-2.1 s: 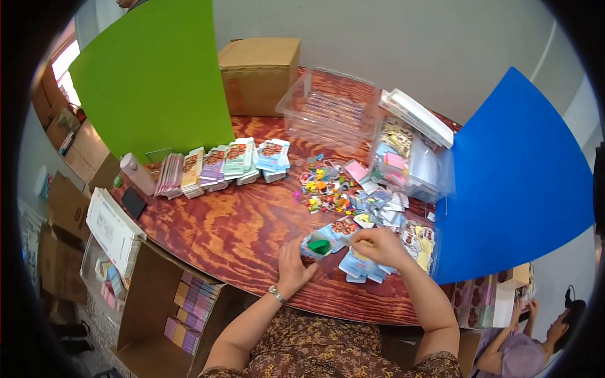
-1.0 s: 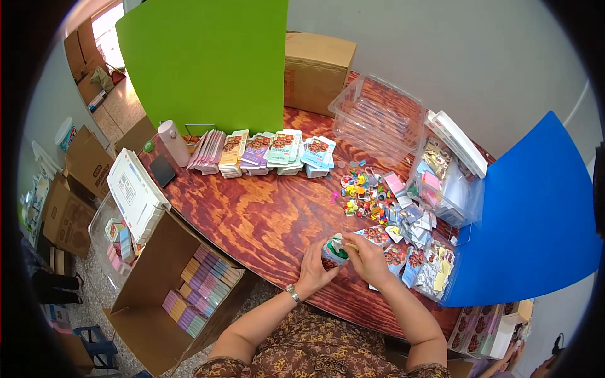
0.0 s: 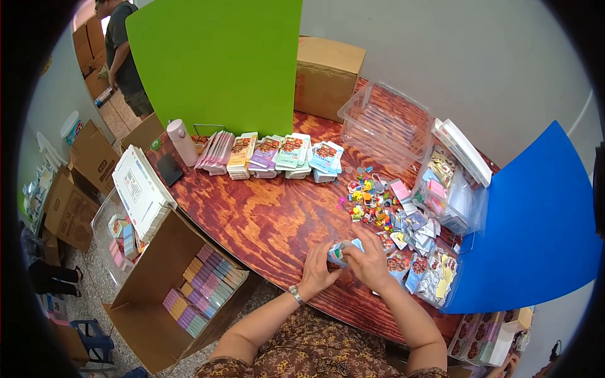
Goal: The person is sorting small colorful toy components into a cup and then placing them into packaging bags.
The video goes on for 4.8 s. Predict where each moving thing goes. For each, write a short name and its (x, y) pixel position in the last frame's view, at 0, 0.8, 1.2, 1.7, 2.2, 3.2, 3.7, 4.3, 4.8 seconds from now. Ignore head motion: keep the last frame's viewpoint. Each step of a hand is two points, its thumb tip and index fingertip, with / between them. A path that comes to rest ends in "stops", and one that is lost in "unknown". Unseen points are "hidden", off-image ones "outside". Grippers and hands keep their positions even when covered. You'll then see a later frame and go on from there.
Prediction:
light blue printed toy box: (342, 252) (340, 259) (337, 258) (325, 252) (320, 258) stops
left hand: (342, 267)/(331, 241) (342, 267)/(337, 243) (342, 265)/(335, 241) (341, 259)/(322, 232) (326, 264)/(321, 247) (317, 264)/(316, 254) (314, 264)/(309, 250) (314, 263)/(315, 256) (314, 266)/(315, 258)
right hand: (348, 256)/(348, 249) (345, 262)/(341, 257) (343, 258)/(339, 253) (343, 255)/(342, 243) (344, 256)/(334, 250) (330, 261)/(326, 255) (327, 263)/(319, 255) (335, 267)/(326, 254) (333, 266)/(327, 253)

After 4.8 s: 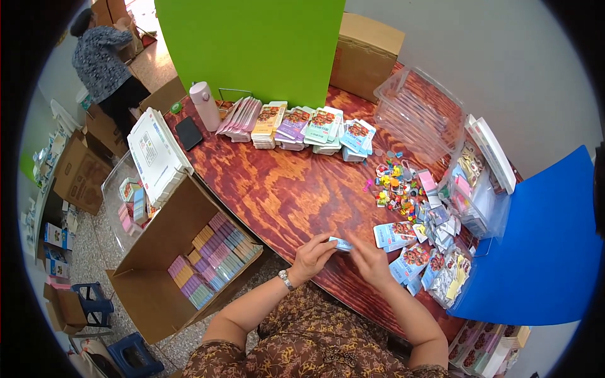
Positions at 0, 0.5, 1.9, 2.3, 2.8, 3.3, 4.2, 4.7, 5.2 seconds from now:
light blue printed toy box: (340, 245) (338, 243) (247, 199) stops
light blue printed toy box: (394, 235) (394, 235) (352, 233) (359, 238) (361, 235) (359, 236) (348, 235) stops
pink and white card packet: hidden hidden hidden hidden (437, 212) (441, 218) (350, 235) stops
small colorful toy pieces: hidden hidden hidden hidden hidden hidden hidden (395, 201) (398, 175)
left hand: (333, 249)/(336, 241) (335, 249)/(336, 239) (361, 258)/(352, 213) (366, 253)/(356, 226) (366, 251)/(355, 224) (364, 250)/(352, 224) (356, 248)/(344, 218) stops
right hand: (353, 252)/(349, 237) (354, 252)/(347, 239) (352, 250)/(359, 211) (427, 220)/(439, 207) (437, 226)/(438, 224) (444, 226)/(443, 222) (382, 232)/(381, 220) (399, 204)/(401, 198) (396, 178)/(399, 173)

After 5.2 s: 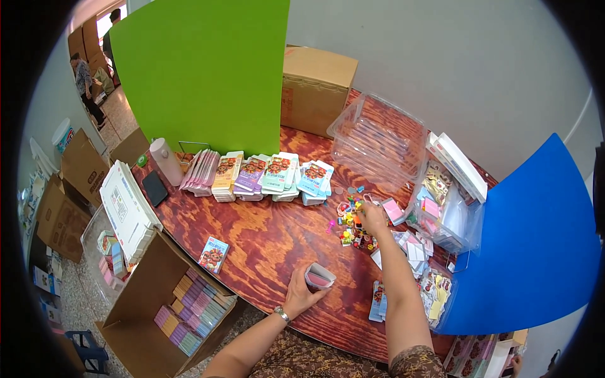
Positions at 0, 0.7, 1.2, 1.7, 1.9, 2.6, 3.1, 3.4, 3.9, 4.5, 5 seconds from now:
light blue printed toy box: (319, 279) (321, 276) (320, 277) (309, 275) (309, 275) (308, 276) (311, 275) (313, 275) (332, 282) (323, 286) (326, 285)
small colorful toy pieces: (360, 209) (325, 272) hidden hidden hidden hidden hidden hidden hidden hidden hidden
small metallic cutout piece: hidden hidden hidden hidden hidden (422, 280) (434, 286) (437, 287) (410, 285) (326, 277) hidden
left hand: (328, 289)/(310, 264) (331, 288)/(316, 261) (326, 287)/(312, 260) (320, 288)/(302, 260) (320, 289)/(302, 260) (319, 288)/(300, 260) (321, 288)/(303, 259) (323, 289)/(304, 259) (332, 293)/(323, 267) (333, 295)/(316, 267) (331, 297)/(317, 274)
right hand: (358, 212)/(361, 206) (326, 276)/(322, 265) (427, 258)/(427, 251) (424, 286)/(429, 280) (427, 284)/(430, 282) (419, 281)/(424, 282) (433, 294)/(435, 286) (434, 296)/(437, 285) (413, 281)/(411, 277) (334, 295)/(330, 286) (337, 295)/(336, 285)

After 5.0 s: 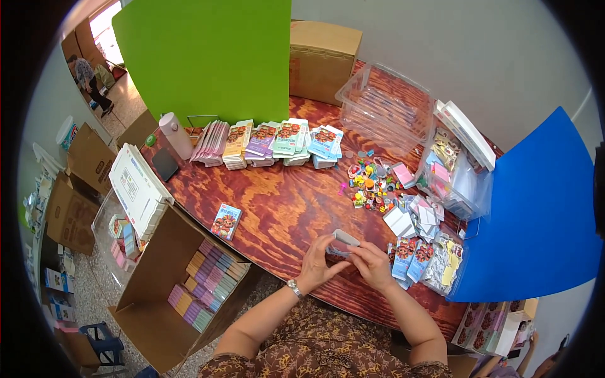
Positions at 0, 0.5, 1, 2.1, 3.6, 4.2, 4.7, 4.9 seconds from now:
light blue printed toy box: (340, 246) (338, 252) (335, 251) (332, 250) (248, 229) stops
light blue printed toy box: (404, 258) (404, 258) (404, 258) (404, 258) (392, 249) (349, 252) (345, 247) (345, 244)
grey-white card packet: (401, 224) (401, 224) (401, 224) (401, 224) (401, 224) (395, 216) (389, 218) (369, 231)
left hand: (344, 261)/(330, 235) (330, 258)/(329, 249) (329, 256)/(328, 244) (328, 257)/(331, 249) (358, 274)/(362, 242) (354, 265)/(345, 237) (356, 256)/(342, 238) (358, 255)/(344, 235)
right hand: (351, 257)/(350, 247) (349, 251)/(346, 246) (346, 254)/(342, 248) (351, 262)/(341, 248) (386, 277)/(391, 224) (387, 226)/(391, 194) (404, 217)/(404, 213) (390, 231)/(393, 225)

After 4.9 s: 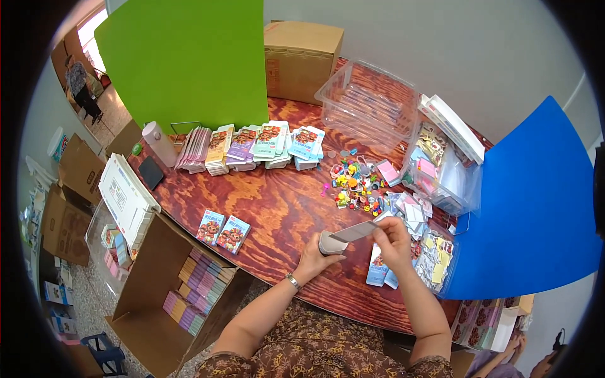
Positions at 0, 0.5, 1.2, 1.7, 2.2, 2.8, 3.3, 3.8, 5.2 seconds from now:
light blue printed toy box: (331, 245) (328, 248) (317, 242) (319, 247) (320, 252) (322, 251) (320, 252) (322, 251) (324, 239)
grey-white card packet: (354, 232) (334, 243) (317, 239) (320, 245) (322, 250) (323, 250) (321, 251) (323, 250) hidden
small colorful toy pieces: hidden hidden hidden (354, 183) (351, 167) (352, 163) (352, 158) (364, 160) (329, 226)
left hand: (344, 256)/(330, 236) (337, 256)/(337, 243) (331, 253)/(306, 223) (329, 256)/(309, 234) (328, 261)/(311, 236) (329, 260)/(312, 235) (327, 262)/(311, 237) (329, 262)/(311, 238) (327, 254)/(312, 226)
right hand: (375, 231)/(377, 225) (355, 244)/(352, 237) (325, 252)/(324, 240) (354, 182)/(358, 172) (347, 175)/(352, 174) (332, 177)/(336, 168) (356, 161)/(357, 157) (358, 161)/(365, 164) (341, 230)/(337, 219)

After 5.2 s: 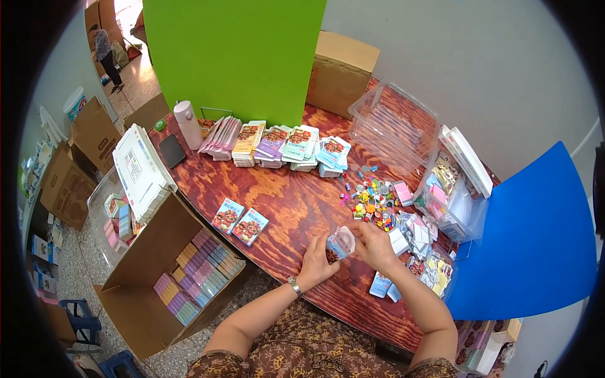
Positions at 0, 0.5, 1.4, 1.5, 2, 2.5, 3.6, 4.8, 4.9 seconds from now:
light blue printed toy box: (338, 245) (337, 246) (325, 247) (326, 246) (327, 247) (328, 247) (329, 246) (349, 253) (347, 253)
small metallic cutout piece: hidden hidden hidden hidden hidden hidden (439, 274) (359, 246) (354, 250)
left hand: (337, 260)/(329, 231) (337, 259)/(331, 233) (333, 259)/(325, 236) (333, 259)/(325, 237) (333, 259)/(325, 236) (334, 260)/(326, 236) (335, 260)/(326, 233) (346, 266)/(345, 238) (347, 266)/(345, 239)
right hand: (357, 239)/(354, 228) (442, 238)/(444, 232) (432, 272)/(434, 270) (433, 274)/(434, 271) (422, 267)/(427, 262) (427, 266)/(427, 265) (437, 273)/(439, 273) (363, 253)/(363, 244) (359, 255)/(357, 246)

